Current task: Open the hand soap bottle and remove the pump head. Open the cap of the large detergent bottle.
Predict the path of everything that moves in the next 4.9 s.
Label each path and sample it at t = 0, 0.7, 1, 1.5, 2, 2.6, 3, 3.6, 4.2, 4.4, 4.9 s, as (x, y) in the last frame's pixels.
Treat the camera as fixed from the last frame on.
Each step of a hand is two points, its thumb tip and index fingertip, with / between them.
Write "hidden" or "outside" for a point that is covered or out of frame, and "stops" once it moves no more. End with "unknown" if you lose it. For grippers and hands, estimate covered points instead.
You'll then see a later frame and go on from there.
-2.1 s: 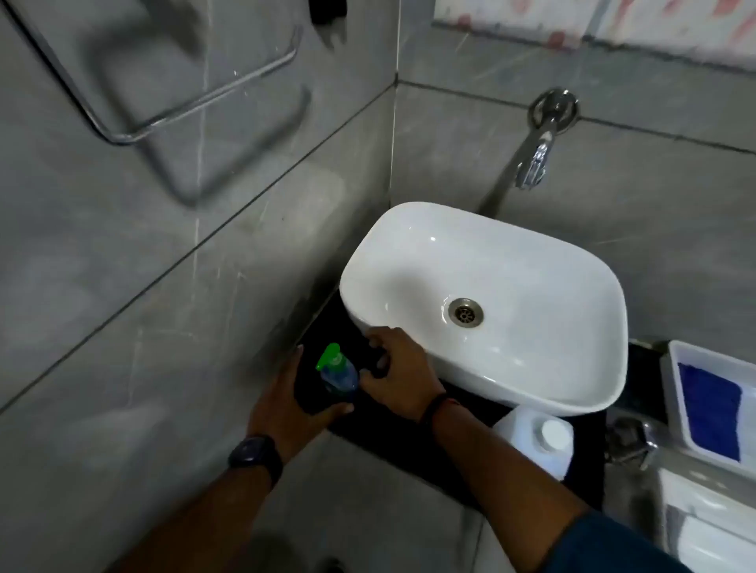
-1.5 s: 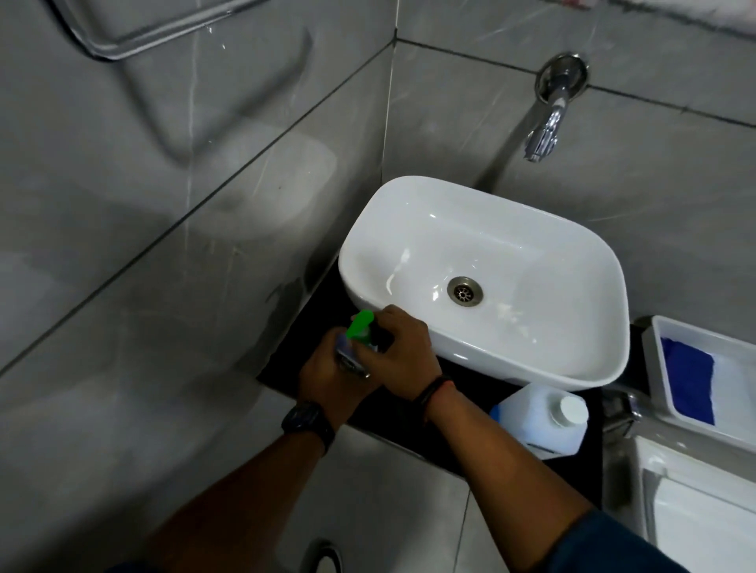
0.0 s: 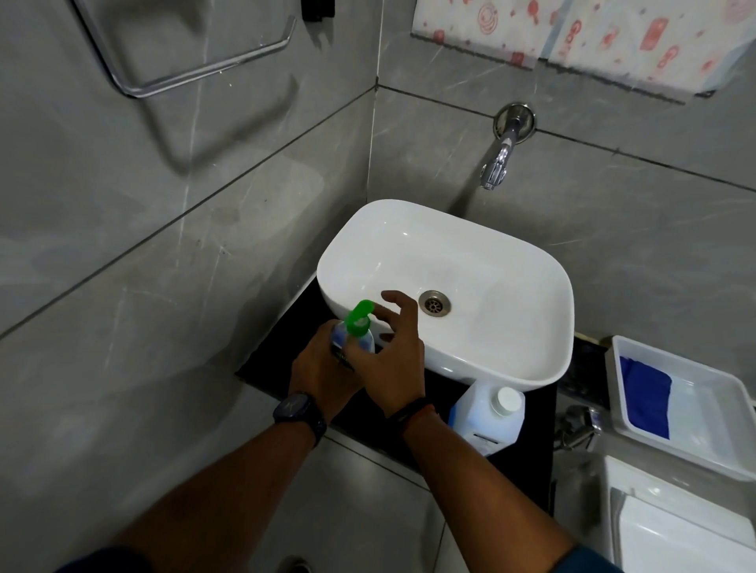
clear Dettol hand soap bottle: (347, 343) (338, 345) (321, 349) (319, 363) (328, 364) stops
green pump head with tube: (358, 321) (397, 256) (381, 335) (377, 389) (379, 400) stops
small white screw cap: (508, 401) (508, 401) (508, 401) (508, 401) (508, 401) (506, 399) (503, 402) (509, 399) (424, 385) (427, 396) (425, 402)
left hand: (360, 360)/(347, 328) (363, 359)/(335, 331) (351, 367)/(320, 338) (350, 381)/(320, 346) (377, 332)/(346, 295) (512, 415)/(516, 375) (515, 415)/(500, 393) (518, 417)/(508, 380) (431, 396)/(420, 388) (429, 402)/(420, 394) (423, 391)/(402, 374)
right hand: (342, 334)/(378, 300) (386, 266)/(412, 238) (378, 356)/(380, 336) (384, 399)/(380, 371) (434, 352)/(438, 340) (481, 446)/(512, 388) (480, 444)/(506, 389) (481, 442)/(510, 387) (476, 440)/(504, 391) stops

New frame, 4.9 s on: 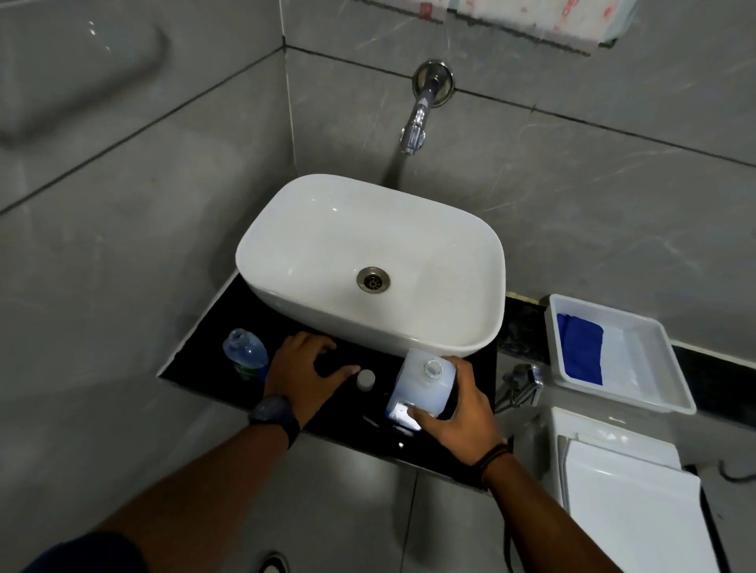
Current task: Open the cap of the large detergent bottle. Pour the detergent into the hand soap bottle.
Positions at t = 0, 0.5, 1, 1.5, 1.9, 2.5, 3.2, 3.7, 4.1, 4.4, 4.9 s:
clear Dettol hand soap bottle: (247, 354) (243, 354) (255, 325) (324, 122) outside outside outside outside outside outside outside
large translucent detergent bottle: (421, 390) (420, 388) (423, 341) (536, 155) outside outside outside outside outside outside outside
left hand: (357, 370)/(335, 356) (275, 378)/(229, 360) (292, 335)/(258, 309) (402, 145)/(312, 63) outside outside outside outside outside outside unknown
right hand: (407, 411)/(435, 360) (405, 414)/(432, 365) (405, 361)/(443, 320) (538, 124)/(649, 10) unknown

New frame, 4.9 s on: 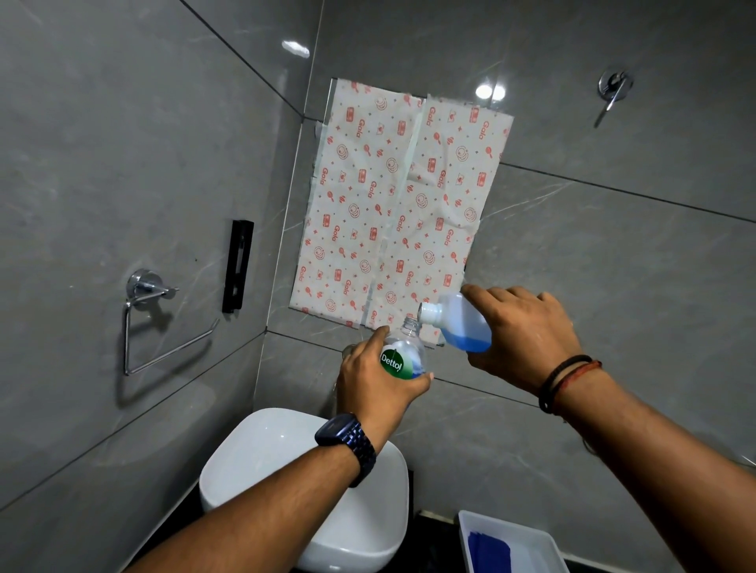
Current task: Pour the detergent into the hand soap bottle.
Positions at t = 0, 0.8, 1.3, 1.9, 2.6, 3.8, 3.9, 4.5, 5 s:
right hand: (468, 352)/(464, 290) (468, 347)/(460, 284) (469, 346)/(460, 283) (468, 348)/(460, 284) (473, 343)/(467, 279) stops

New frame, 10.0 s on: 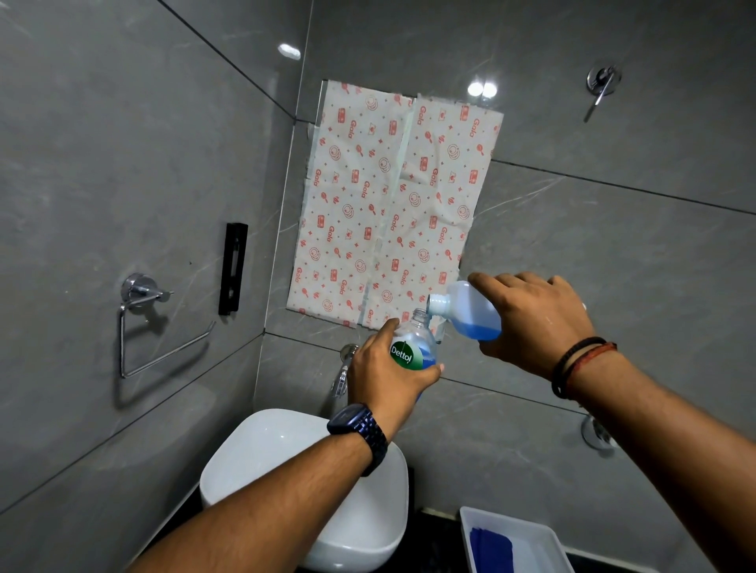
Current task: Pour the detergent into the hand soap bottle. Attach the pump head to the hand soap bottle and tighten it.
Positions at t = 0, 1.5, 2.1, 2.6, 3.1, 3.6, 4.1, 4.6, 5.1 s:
clear Dettol hand soap bottle: (412, 348) (185, 547) (182, 569) outside (181, 572) (223, 527) (248, 501) (249, 491) (254, 490)
green pump head with tube: hidden outside outside outside (238, 543) (259, 419) (260, 450) (260, 452) (268, 452)
large translucent detergent bottle: (471, 310) outside outside outside stops
left hand: (443, 362)/(393, 314) (215, 558)/(180, 520) outside/(181, 547) outside/(179, 552) outside/(187, 547) (250, 536)/(223, 502) (271, 511)/(244, 470) (276, 500)/(253, 458) (276, 500)/(259, 459)
right hand: (478, 334)/(469, 270) outside/(367, 554) outside/(378, 562) outside (232, 548)/(240, 536) (256, 421)/(267, 407) (254, 458)/(261, 443) (252, 464)/(263, 434) (249, 463)/(284, 428)

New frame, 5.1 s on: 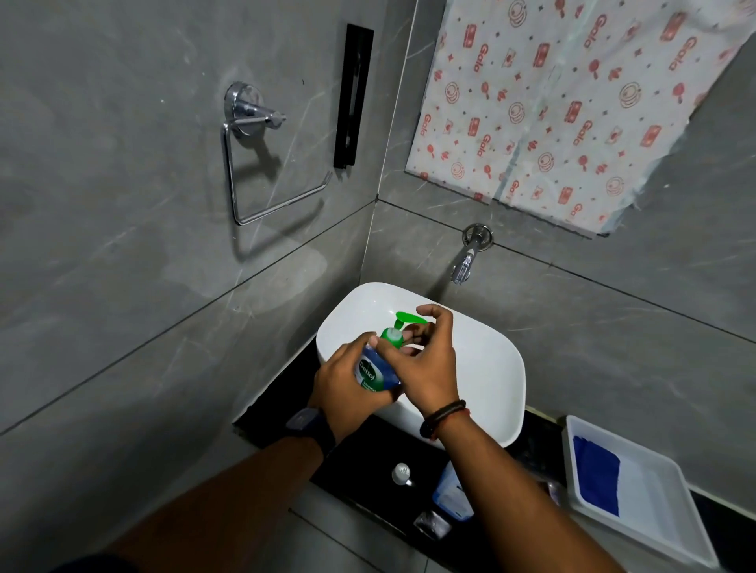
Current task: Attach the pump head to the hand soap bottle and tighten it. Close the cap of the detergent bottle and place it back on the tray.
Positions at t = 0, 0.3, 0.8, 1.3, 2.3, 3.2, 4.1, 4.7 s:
clear Dettol hand soap bottle: (377, 370) (372, 366) (369, 362) (368, 355) (340, 367) (294, 395) (309, 402) (309, 402)
green pump head with tube: (395, 334) (388, 331) (382, 328) (380, 319) (348, 332) (293, 378) (302, 376) (302, 376)
large translucent detergent bottle: (454, 494) (454, 494) (454, 494) (454, 494) (454, 494) (454, 494) (479, 476) (480, 480)
small white screw cap: (402, 474) (402, 474) (402, 474) (402, 474) (402, 474) (402, 474) (401, 474) (460, 440)
left hand: (402, 387)/(382, 338) (398, 382)/(376, 334) (393, 379)/(370, 328) (392, 372)/(368, 323) (359, 374)/(337, 343) (320, 412)/(294, 374) (405, 489)/(401, 464) (463, 435)/(455, 416)
right hand: (373, 342)/(414, 311) (370, 341)/(406, 310) (365, 342)/(400, 299) (364, 332)/(398, 298) (346, 345)/(377, 339) (312, 439)/(332, 409) (464, 486)/(502, 451) (460, 489)/(486, 454)

